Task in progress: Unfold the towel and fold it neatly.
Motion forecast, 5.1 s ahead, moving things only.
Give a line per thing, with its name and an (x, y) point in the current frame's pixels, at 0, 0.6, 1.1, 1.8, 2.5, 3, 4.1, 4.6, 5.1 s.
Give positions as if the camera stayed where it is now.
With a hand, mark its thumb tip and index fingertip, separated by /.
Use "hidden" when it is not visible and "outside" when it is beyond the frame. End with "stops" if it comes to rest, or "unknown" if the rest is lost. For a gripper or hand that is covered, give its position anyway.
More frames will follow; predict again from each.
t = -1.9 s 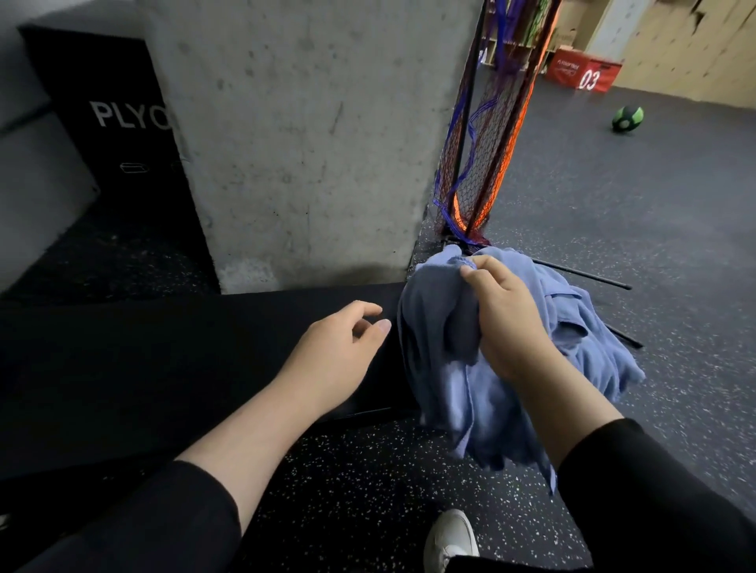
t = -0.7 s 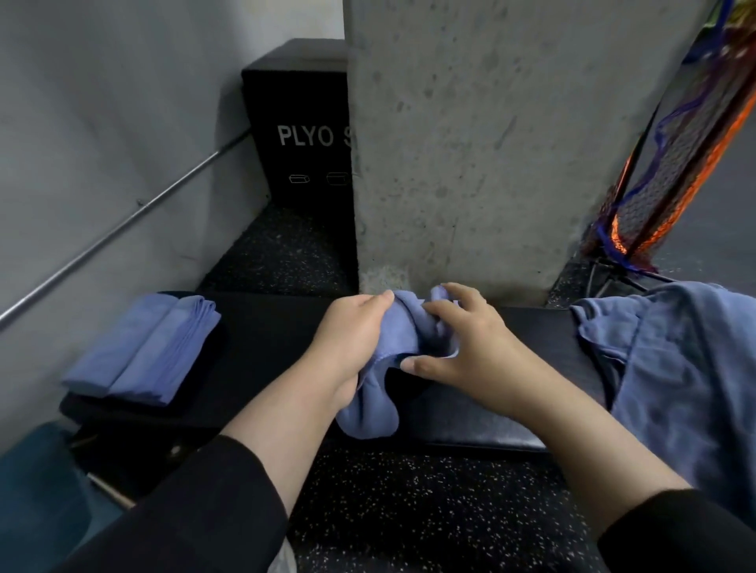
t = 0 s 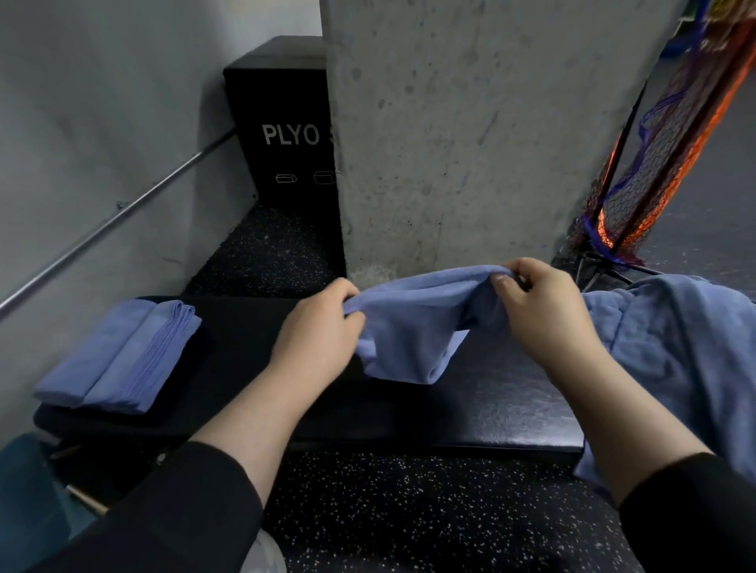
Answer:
blue Yoga Fitness towel: (416, 319) (430, 237) (415, 281) (407, 293) (408, 359) (405, 386) (402, 385) (413, 399) (411, 386)
left hand: (350, 312)/(359, 307) (329, 225)/(338, 191) (318, 245)/(328, 264) (322, 255)/(336, 261) (324, 377)/(298, 398) (325, 404)/(313, 431) (348, 351)/(336, 373) (351, 393)/(329, 419) (349, 329)/(339, 354)
right hand: (498, 273)/(494, 289) (519, 246)/(508, 242) (512, 284)/(519, 269) (494, 299)/(504, 305) (507, 381)/(502, 392) (503, 411)/(506, 429) (470, 360)/(466, 368) (488, 396)/(483, 411) (475, 331)/(472, 346)

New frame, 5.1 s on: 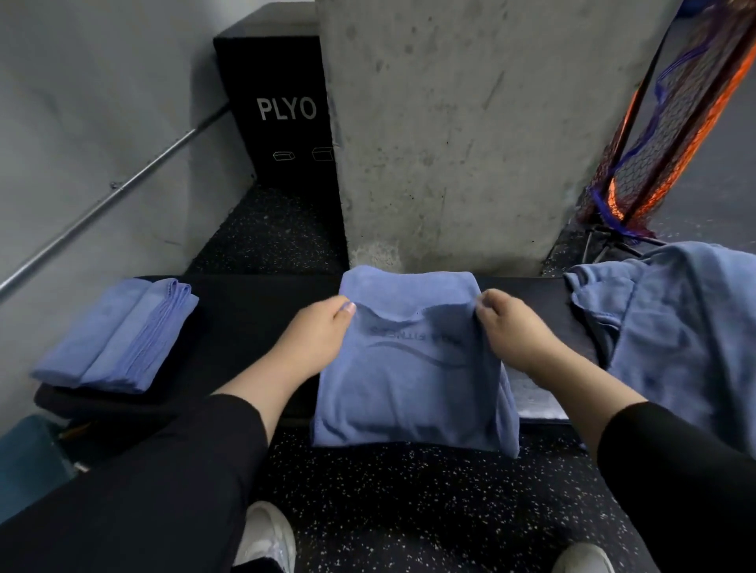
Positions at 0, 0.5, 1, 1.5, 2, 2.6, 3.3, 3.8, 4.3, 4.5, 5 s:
blue Yoga Fitness towel: (413, 360) (417, 375) (403, 365) (392, 365) (394, 366) (395, 362) (398, 345) (409, 358) (401, 312) (410, 322) (419, 362)
left hand: (349, 304)/(339, 329) (358, 337)/(339, 361) (301, 277)/(319, 289) (346, 312)/(343, 309) (338, 302)/(333, 308) (364, 300)/(358, 301) (297, 276)/(284, 280) (248, 289)/(245, 291) (212, 210)/(204, 219) (229, 220)/(225, 229) (255, 238)/(272, 249)
right hand: (480, 303)/(477, 319) (479, 349)/(478, 362) (499, 276)/(489, 292) (460, 300)/(460, 302) (466, 305)/(468, 300) (465, 287)/(468, 290) (522, 251)/(524, 255) (554, 248)/(551, 211) (577, 202)/(615, 217) (571, 213)/(615, 229) (572, 238)/(622, 246)

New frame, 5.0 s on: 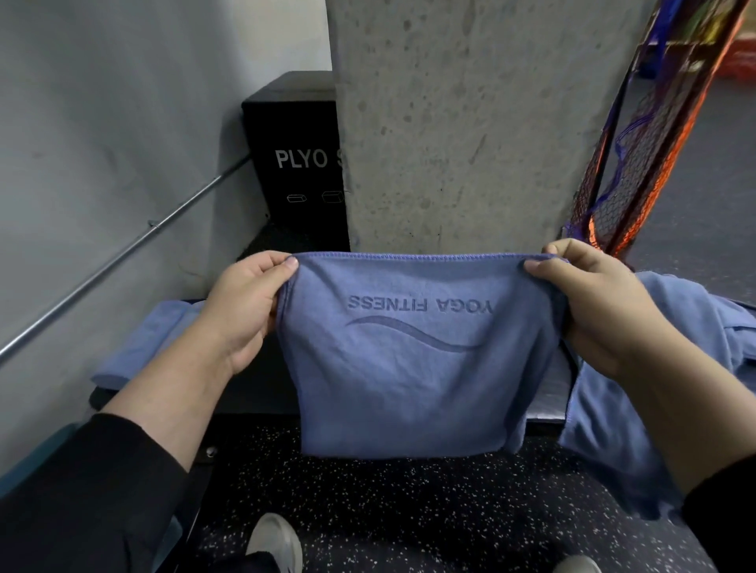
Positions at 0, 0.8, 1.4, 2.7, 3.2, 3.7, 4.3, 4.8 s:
blue Yoga Fitness towel: (416, 352) (391, 350) (396, 348) stops
left hand: (295, 263)/(308, 270) (418, 384)/(415, 349) (420, 384)/(414, 346) (423, 387)/(415, 347) stops
right hand: (522, 262)/(551, 266) (459, 382)/(484, 371) (485, 364)/(469, 362) (465, 367)/(469, 361) (487, 374)/(490, 362) (480, 416)/(506, 410) (491, 379)/(486, 380) (493, 398)/(500, 405)

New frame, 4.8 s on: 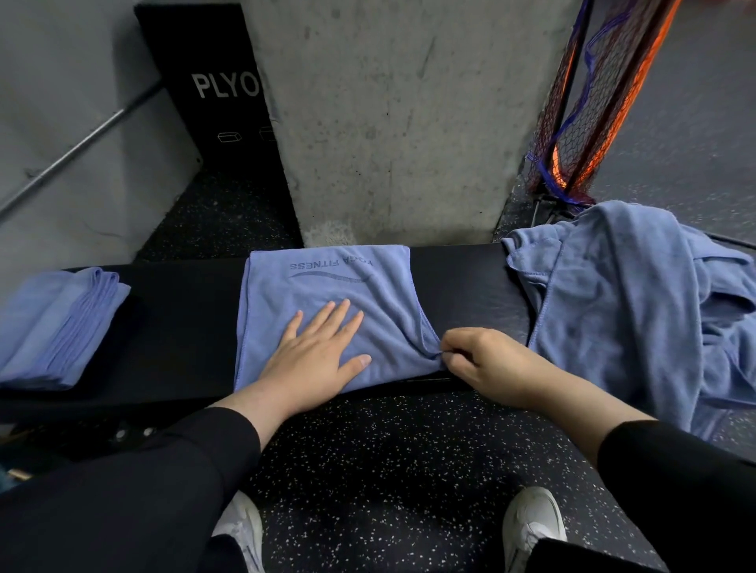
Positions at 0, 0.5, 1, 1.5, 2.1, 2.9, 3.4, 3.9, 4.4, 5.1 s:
blue Yoga Fitness towel: (335, 310) (339, 312) (333, 321) (333, 309) (334, 302) (333, 233) (347, 338) (345, 306) stops
left hand: (367, 353)/(359, 306) (367, 354)/(358, 306) (272, 400)/(284, 357) (212, 295)/(210, 317) (217, 275)/(194, 294) (218, 243)/(217, 238) (234, 366)/(235, 368) (239, 268)/(244, 263) (312, 325)/(316, 292) (252, 300)/(264, 283)
right hand: (444, 357)/(451, 364) (454, 356)/(463, 348) (438, 372)/(429, 365) (451, 271)/(441, 274) (457, 234)/(455, 247) (464, 235)/(459, 236) (450, 333)/(449, 343) (433, 248)/(429, 254) (357, 323)/(364, 293) (343, 331)/(346, 316)

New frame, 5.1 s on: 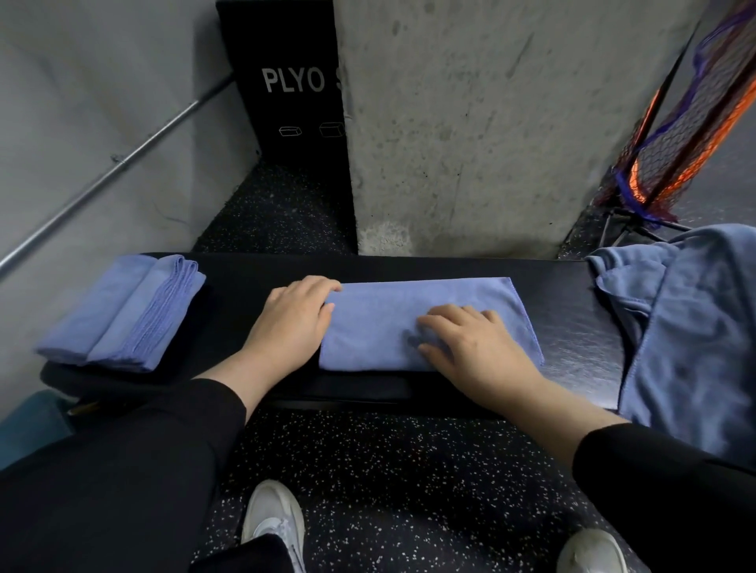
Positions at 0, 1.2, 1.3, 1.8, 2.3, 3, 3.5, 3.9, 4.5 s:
blue Yoga Fitness towel: (419, 323) (419, 314) (422, 310) (447, 366) (441, 334) (440, 340) (446, 337) (453, 342) (448, 337)
left hand: (326, 302)/(338, 285) (362, 375)/(371, 337) (370, 384)/(379, 338) (392, 348)/(393, 358) (394, 308)/(380, 267) (408, 349)/(411, 309) (421, 384)/(418, 336) (412, 332)/(393, 342) (431, 363)/(429, 310)
right hand: (423, 345)/(422, 328) (432, 378)/(430, 373) (444, 362)/(445, 361) (494, 343)/(489, 352) (471, 302)/(475, 302) (466, 357)/(461, 312) (484, 355)/(477, 348) (479, 341)/(499, 345) (461, 353)/(455, 312)

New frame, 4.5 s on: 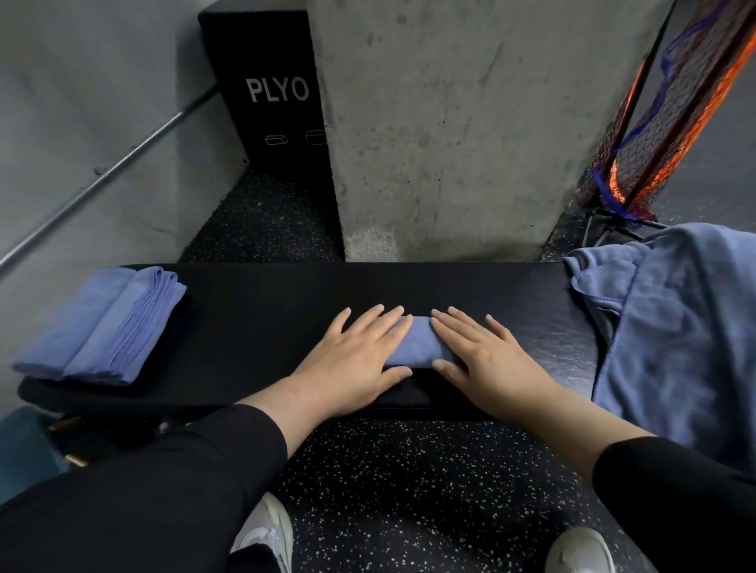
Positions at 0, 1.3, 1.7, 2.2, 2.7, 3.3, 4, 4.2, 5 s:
blue Yoga Fitness towel: (419, 341) (322, 331) (259, 339) (190, 319) (176, 325) stops
blue towel: (679, 331) (679, 331) (679, 331) (679, 331) (679, 331) (679, 331) (679, 331) (708, 372) (504, 323)
left hand: (407, 367)/(406, 315) (319, 294)/(326, 307) (251, 353)/(248, 324) (35, 329)/(65, 325) (98, 344)/(117, 320) (362, 281)/(370, 259) (599, 334)/(587, 317) (605, 339)/(595, 322) (488, 287)/(474, 326)
right hand: (436, 356)/(431, 315) (333, 310)/(335, 309) (254, 314)/(261, 301) (189, 308)/(201, 300) (192, 303)/(213, 304) (480, 342)/(484, 327) outside outside (555, 216)/(543, 216)

